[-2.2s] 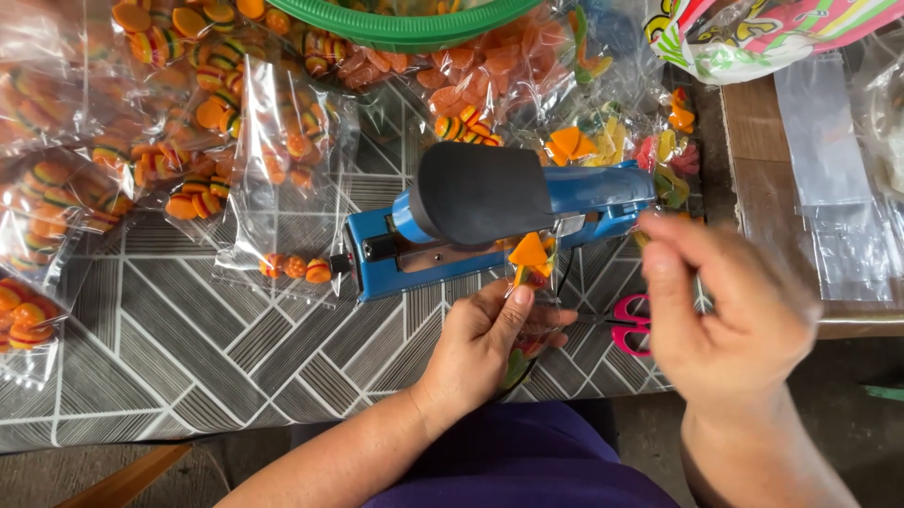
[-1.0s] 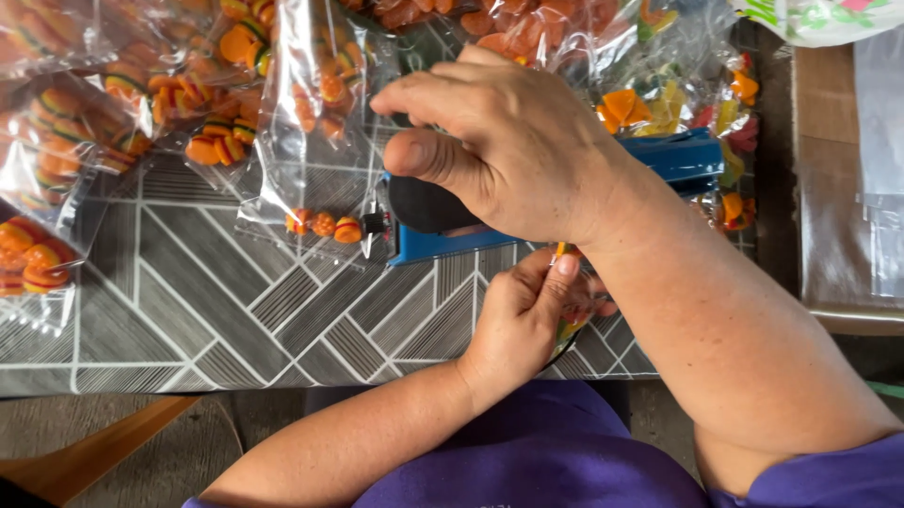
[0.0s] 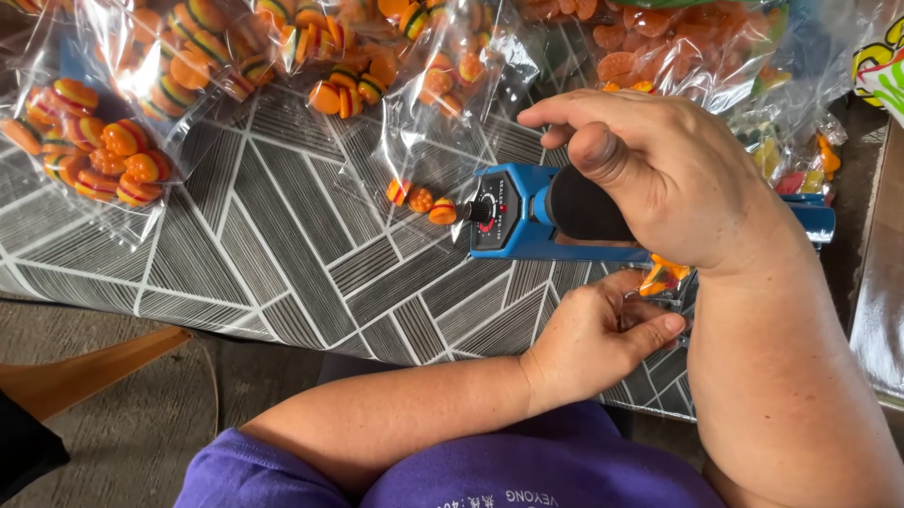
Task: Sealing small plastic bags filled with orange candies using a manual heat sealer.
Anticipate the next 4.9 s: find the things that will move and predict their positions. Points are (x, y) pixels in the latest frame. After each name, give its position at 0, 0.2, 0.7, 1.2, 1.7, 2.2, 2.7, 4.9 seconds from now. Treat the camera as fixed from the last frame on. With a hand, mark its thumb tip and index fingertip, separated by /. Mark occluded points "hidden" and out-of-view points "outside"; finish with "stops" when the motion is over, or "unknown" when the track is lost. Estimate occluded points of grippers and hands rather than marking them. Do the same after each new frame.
small clear bag of mixed gummy candies: (661, 286) (662, 287) (661, 287) (661, 289) (660, 288) (660, 286) (669, 278) (775, 424)
blue manual heat sealer: (629, 223) (631, 223) (630, 222) (630, 223) (628, 223) (629, 223) (647, 220) (650, 223)
left hand: (680, 323)/(663, 310) (680, 323)/(666, 306) (680, 323)/(661, 312) (680, 323)/(668, 304) (680, 323)/(669, 300) (677, 322)/(659, 305) (673, 306)/(681, 283) (464, 234)/(461, 221)
right hand: (587, 139)/(528, 125) (590, 141)/(529, 122) (584, 140)/(528, 122) (582, 142)/(530, 121) (580, 141)/(529, 123) (582, 146)/(533, 120) (832, 168)/(643, 81) (903, 449)/(870, 443)

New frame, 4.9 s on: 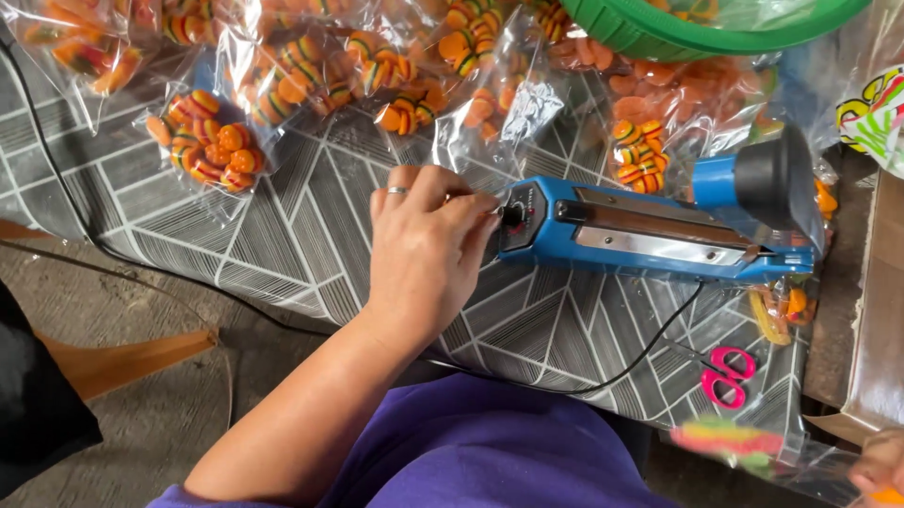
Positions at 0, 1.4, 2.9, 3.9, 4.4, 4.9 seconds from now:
small clear bag of mixed gummy candies: (791, 460) (665, 303) (642, 297) (639, 290) (631, 312) (627, 313)
left hand: (496, 218)/(494, 206) (656, 367)/(660, 342) (645, 299)/(651, 292) (633, 281)/(632, 305) (627, 294)/(626, 316) (617, 298)/(612, 316)
right hand: outside/(890, 482) (705, 261)/(692, 264) (743, 316)/(745, 287) (660, 265)/(674, 218) (619, 258)/(636, 193) (604, 269)/(635, 189)

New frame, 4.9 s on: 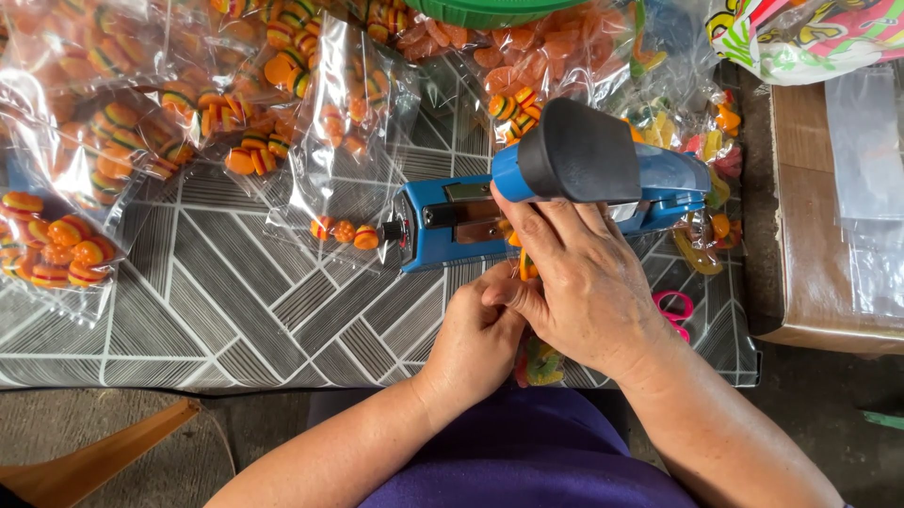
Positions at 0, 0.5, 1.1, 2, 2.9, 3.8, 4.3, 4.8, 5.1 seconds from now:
small clear bag of mixed gummy candies: (530, 310) (542, 293) stops
blue manual heat sealer: (554, 198) (549, 204) (539, 206) (535, 205) (536, 207) (539, 207) (542, 203) (548, 199) (557, 203)
left hand: (526, 292)/(523, 313) (539, 284)/(552, 285) (542, 286)/(553, 291) (552, 298)/(561, 274) (556, 305)/(563, 286) (555, 315)/(556, 283) (545, 311)/(544, 300) (531, 294)/(542, 307) (530, 292)/(548, 297)
right hand: (487, 276)/(498, 184) (612, 110)/(530, 41) (435, 137)/(411, 121) (410, 119)/(410, 143) (410, 119)/(411, 153) (409, 121)/(409, 159) (413, 120)/(416, 142) (599, 62)/(500, 67) (805, 220)/(765, 148)

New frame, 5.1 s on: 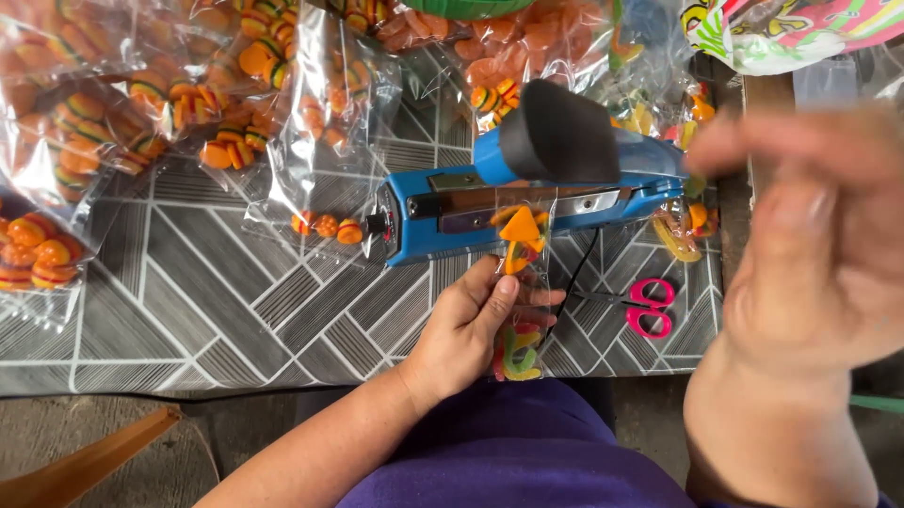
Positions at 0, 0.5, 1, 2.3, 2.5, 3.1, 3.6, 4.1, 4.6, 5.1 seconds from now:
small clear bag of mixed gummy candies: (523, 282) (534, 289) (544, 295) (702, 347) (688, 345) (663, 343) (642, 344) (634, 343) stops
blue manual heat sealer: (537, 190) (537, 190) (537, 190) (514, 190) (513, 189) (506, 192) (500, 196) (502, 196) (496, 198) (493, 200)
left hand: (513, 281)/(531, 285) (525, 292)/(546, 289) (532, 296)/(555, 294) (366, 232)/(351, 210) (363, 226)/(350, 215) (362, 238)/(338, 202) (337, 224)/(342, 230) (351, 226)/(349, 229) (343, 223)/(341, 224) (335, 223)/(339, 232)
right hand: (774, 192)/(735, 125) (569, 232)/(554, 212) (580, 242)/(579, 232) (827, 336)/(787, 304) (808, 349)/(772, 304) (776, 349)/(739, 301) (749, 320)/(710, 298) (739, 316)/(699, 298) (728, 336)/(696, 296) (732, 309)/(693, 296)

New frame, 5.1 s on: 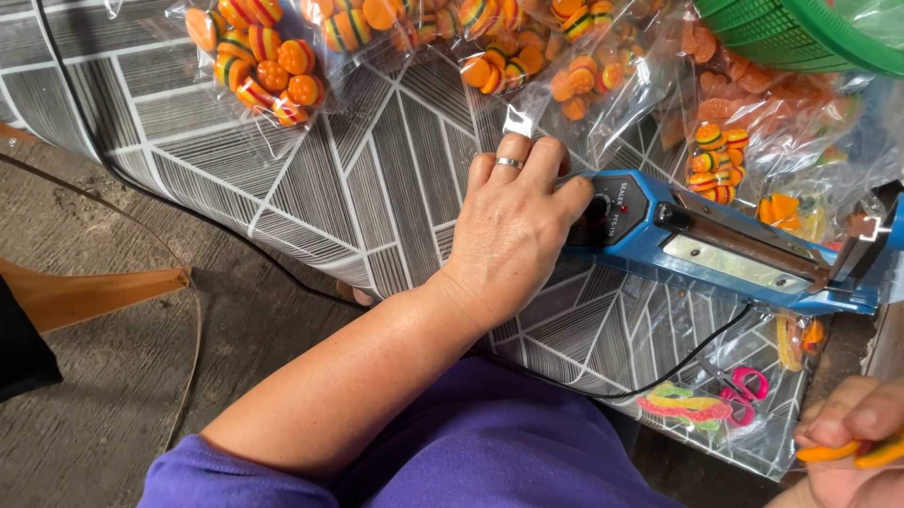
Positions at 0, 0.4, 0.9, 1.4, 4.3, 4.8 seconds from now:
small clear bag of mixed gummy candies: (763, 430) (762, 430) (763, 431) (757, 431) (710, 282) (697, 323)
blue manual heat sealer: (734, 246) (737, 246) (737, 246) (736, 246) (766, 239) outside
left hand: (565, 195)/(562, 205) (566, 197)/(568, 203) (578, 201)/(564, 202) (576, 198)/(577, 208) (715, 288)/(706, 277) (712, 328)/(708, 327)
right hand: outside/(853, 414) outside/(853, 418) outside/(851, 418) outside/(846, 417) (657, 281)/(730, 207) outside

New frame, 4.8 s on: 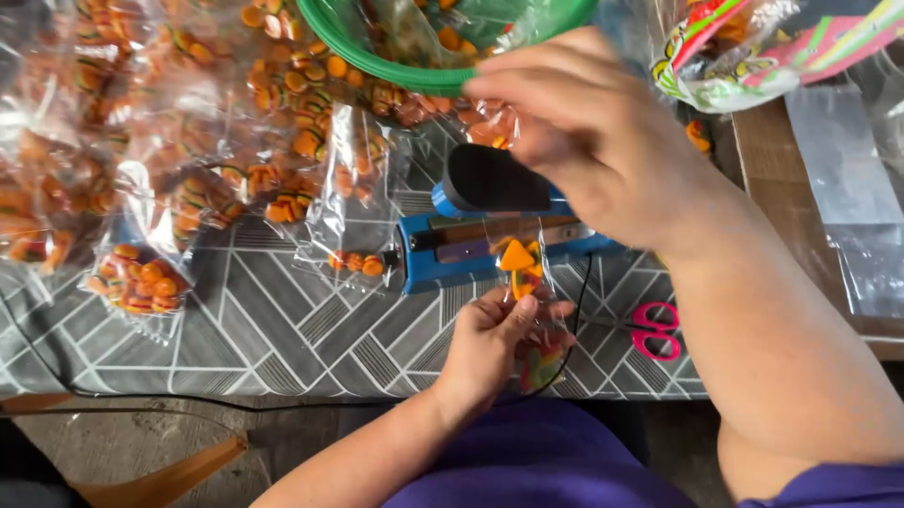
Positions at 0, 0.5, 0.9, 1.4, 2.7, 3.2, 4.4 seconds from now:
left hand: (534, 299)/(549, 298) (534, 297)/(550, 296) (535, 297)/(549, 296) (556, 320)/(563, 297) stops
right hand: (540, 145)/(479, 97) (438, 172)/(399, 160) (422, 187)/(397, 177) (404, 190)/(425, 212) (400, 183)/(448, 221) stops

